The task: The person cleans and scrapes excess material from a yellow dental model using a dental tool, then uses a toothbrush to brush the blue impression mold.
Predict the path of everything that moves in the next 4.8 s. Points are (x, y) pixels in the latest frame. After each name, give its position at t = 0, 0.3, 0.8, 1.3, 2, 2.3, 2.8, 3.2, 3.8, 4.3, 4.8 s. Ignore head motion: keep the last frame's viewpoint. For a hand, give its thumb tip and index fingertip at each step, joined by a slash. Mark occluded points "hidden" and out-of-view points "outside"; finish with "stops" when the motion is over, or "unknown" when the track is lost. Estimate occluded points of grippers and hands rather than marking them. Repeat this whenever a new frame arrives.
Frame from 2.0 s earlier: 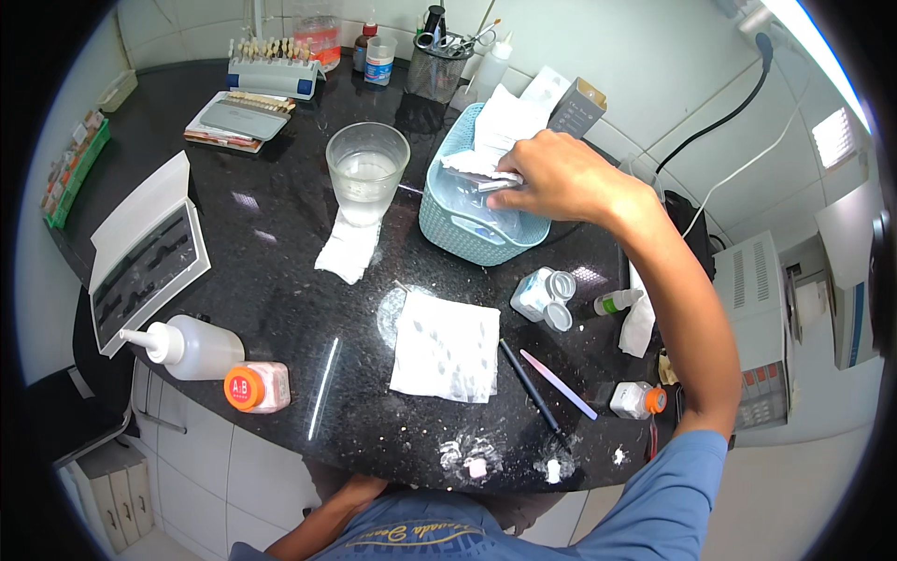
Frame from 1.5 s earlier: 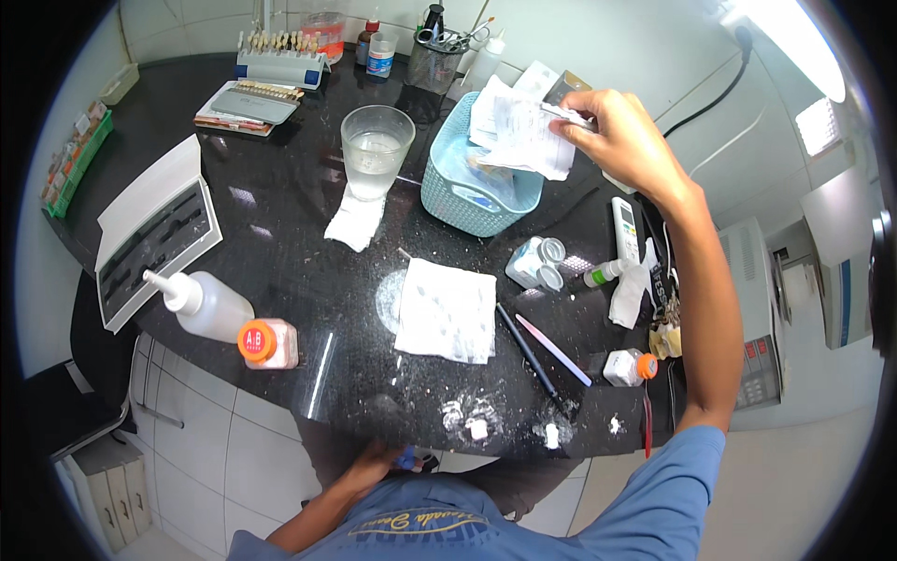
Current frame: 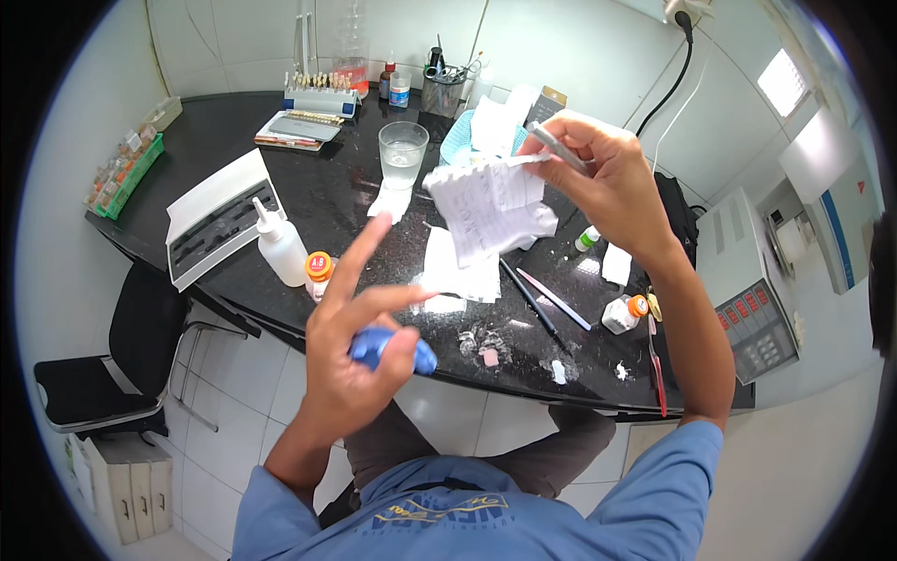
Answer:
blue dental model: (392, 351) (429, 316) (401, 336) (410, 359) (414, 362) (425, 425) (440, 429) (479, 430) (507, 440) (511, 448) (505, 448)
metal scalpel: (559, 149) (543, 196) (584, 208) (606, 222) (592, 176) (536, 74) (604, 273) (620, 458) (562, 476) (555, 480) (546, 488)
white handwritten paper note: (491, 206) (490, 230) (487, 225) (503, 247) (518, 209) (509, 112) hidden hidden hidden hidden hidden
left hand: (412, 334)/(417, 283) (455, 294)/(449, 212) (391, 282)/(402, 233) (397, 308)/(408, 256) (395, 310)/(418, 269) (404, 385)/(448, 377) (430, 413)/(447, 393) (475, 435)/(482, 397) (513, 459)/(506, 408) (522, 467)/(513, 426) (516, 465)/(504, 424)
right hand: (535, 160)/(530, 154) (519, 226)/(525, 164) (552, 238)/(554, 224) (571, 238)/(573, 239) (567, 192)/(573, 197) (532, 81)/(535, 70) (585, 155)/(587, 162) (668, 439)/(600, 430) (537, 462)/(547, 453) (528, 467)/(543, 460) (516, 473)/(536, 467)

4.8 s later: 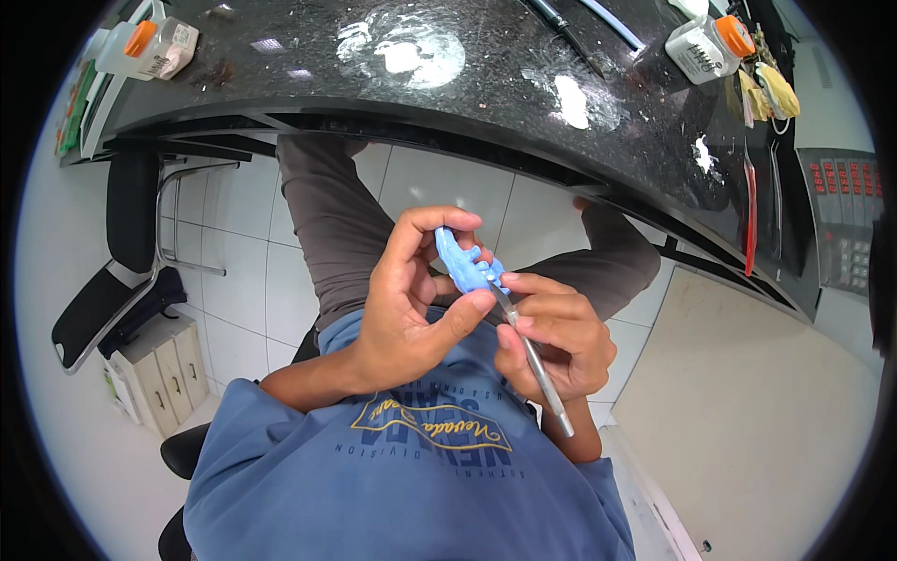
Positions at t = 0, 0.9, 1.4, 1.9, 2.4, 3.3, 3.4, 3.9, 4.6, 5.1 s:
blue dental model: (468, 264) (439, 268) (437, 269) (437, 271) (439, 279) (479, 230) (473, 204) (419, 195) (396, 196) (257, 144)
metal scalpel: (534, 359) (494, 341) (491, 342) (500, 346) (502, 347) (565, 331) (577, 326) (550, 347) (545, 318) (487, 308)
left hand: (488, 301)/(470, 216) (460, 286)/(448, 252) (455, 285)/(443, 253) (459, 291)/(442, 258) (460, 297)/(445, 262) (503, 266)/(483, 191) (505, 254)/(465, 151) (459, 258)/(409, 108) (440, 262)/(397, 128) (246, 193)/(279, 62)
right hand: (487, 318)/(522, 314) (463, 300)/(479, 304) (461, 299)/(477, 306) (462, 305)/(483, 307) (465, 306)/(485, 309) (520, 270)/(557, 273) (530, 269)/(572, 267) (481, 292)/(519, 283) (468, 278)/(494, 274) (415, 282)/(434, 262)

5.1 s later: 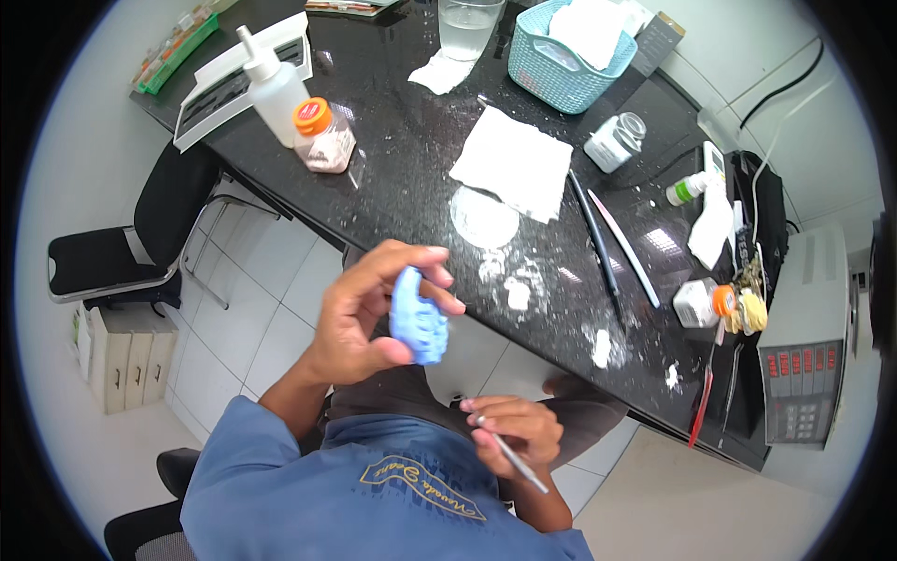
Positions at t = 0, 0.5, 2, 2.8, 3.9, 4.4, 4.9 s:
blue dental model: (418, 320) (394, 193) (331, 141) (331, 145) (331, 145) (333, 141) (340, 144)
metal scalpel: (510, 453) (426, 410) (399, 403) hidden (429, 351) (404, 339) (409, 189)
left hand: (415, 362)/(437, 248) (371, 249)/(401, 140) (330, 165)/(320, 130) (359, 398)/(361, 389) (362, 360)/(372, 341) (338, 178)/(335, 101) (343, 173)/(353, 101)
right hand: (463, 425)/(484, 418) (384, 392)/(400, 376) (382, 371)/(377, 372) (419, 367)/(428, 359) (411, 331)/(413, 326) (353, 264)/(357, 249) (379, 138)/(390, 121)

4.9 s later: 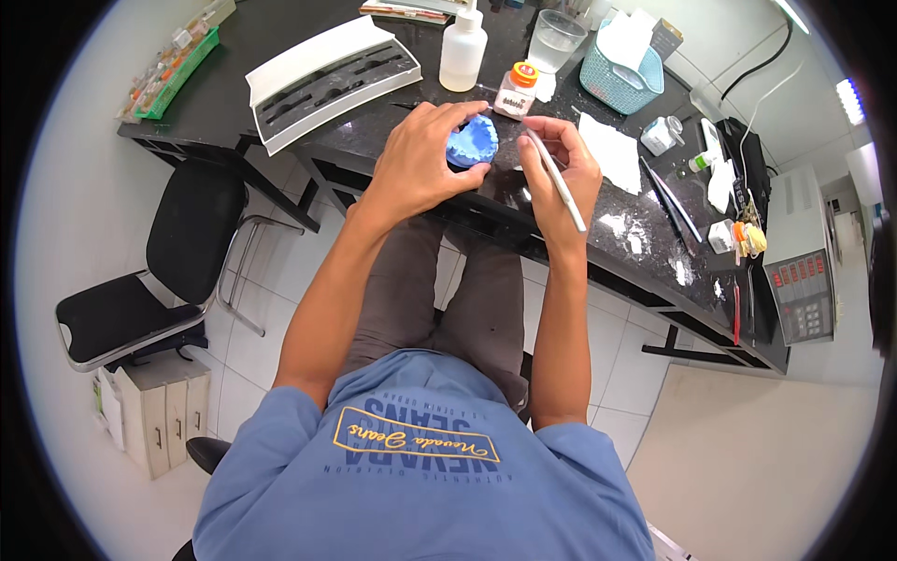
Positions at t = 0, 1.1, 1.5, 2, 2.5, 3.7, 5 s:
metal scalpel: (555, 178) (539, 208) (534, 209) stops
right hand: (526, 138)/(529, 125) (493, 174)/(511, 163) (485, 177)/(504, 164) stops

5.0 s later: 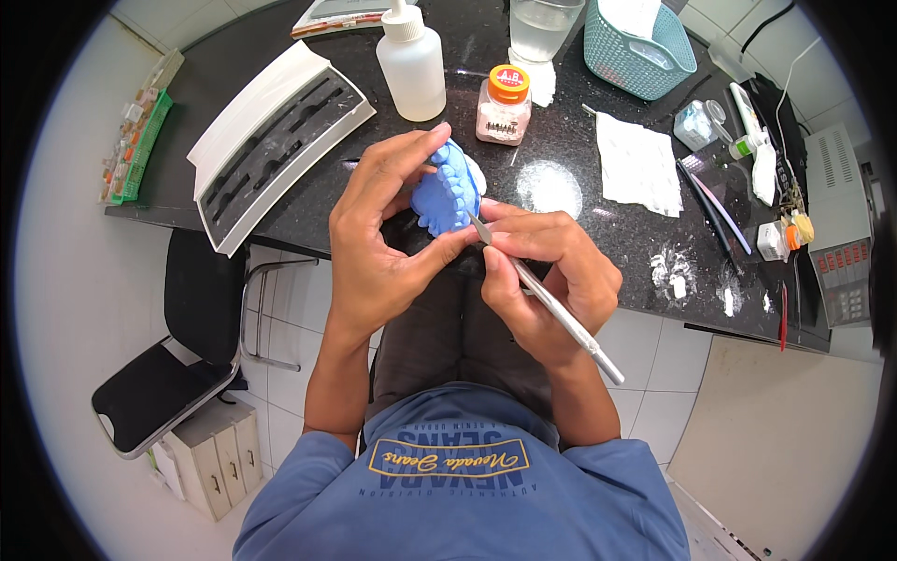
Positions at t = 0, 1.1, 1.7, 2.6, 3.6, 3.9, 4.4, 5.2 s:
metal scalpel: (549, 300) (550, 303) (548, 305) (579, 280) (552, 303) (549, 302) (549, 302) (543, 289)
left hand: (481, 230)/(449, 127) (481, 232)/(449, 129) (479, 230)/(450, 130) (479, 245)/(462, 137) (476, 243)/(460, 135) (480, 237)/(463, 138) (484, 235)/(464, 138) (466, 222)/(449, 129)
right hand: (484, 245)/(500, 236) (487, 245)/(497, 237) (488, 247)/(498, 239) (504, 250)/(515, 230) (486, 250)/(500, 238) (494, 247)/(501, 241) (498, 246)/(504, 241) (478, 242)/(492, 227)

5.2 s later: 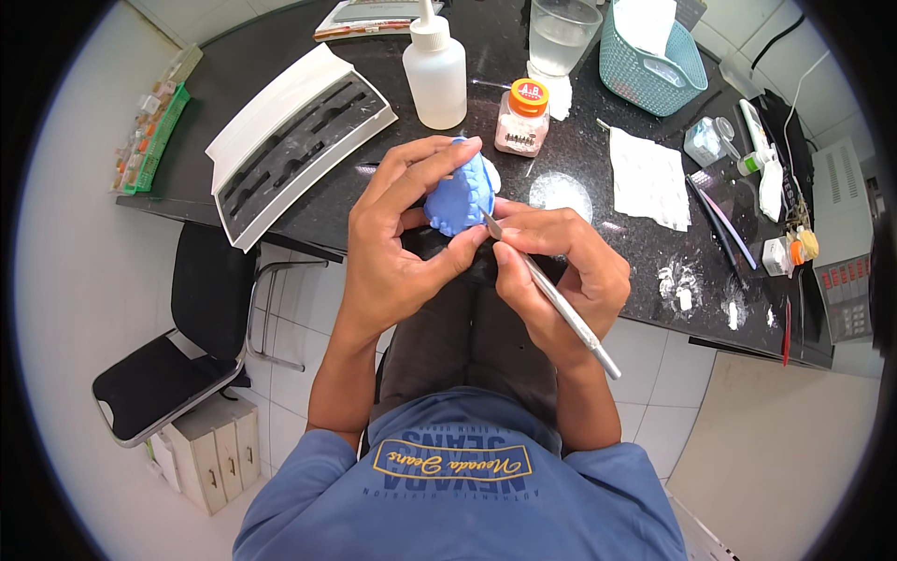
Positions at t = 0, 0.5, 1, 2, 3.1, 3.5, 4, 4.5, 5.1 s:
blue dental model: (461, 194) (465, 196) (462, 198) (448, 216) (460, 209) (460, 210) (458, 214) (459, 216) (454, 223)
metal scalpel: (554, 296) (550, 298) (560, 291) (556, 310) (571, 301) (568, 302) (566, 301) (570, 302) (578, 297)
left hand: (482, 229)/(469, 139) (479, 228)/(471, 146) (466, 230)/(474, 147) (450, 244)/(477, 179) (468, 230)/(461, 189) (465, 234)/(459, 190) (464, 229)/(448, 202) (466, 232)/(447, 206) (454, 240)/(447, 209)
right hand: (493, 248)/(507, 234) (492, 248)/(509, 232) (508, 251)/(524, 226) (485, 265)/(503, 252) (494, 251)/(514, 242) (488, 253)/(508, 240) (493, 252)/(506, 242) stops

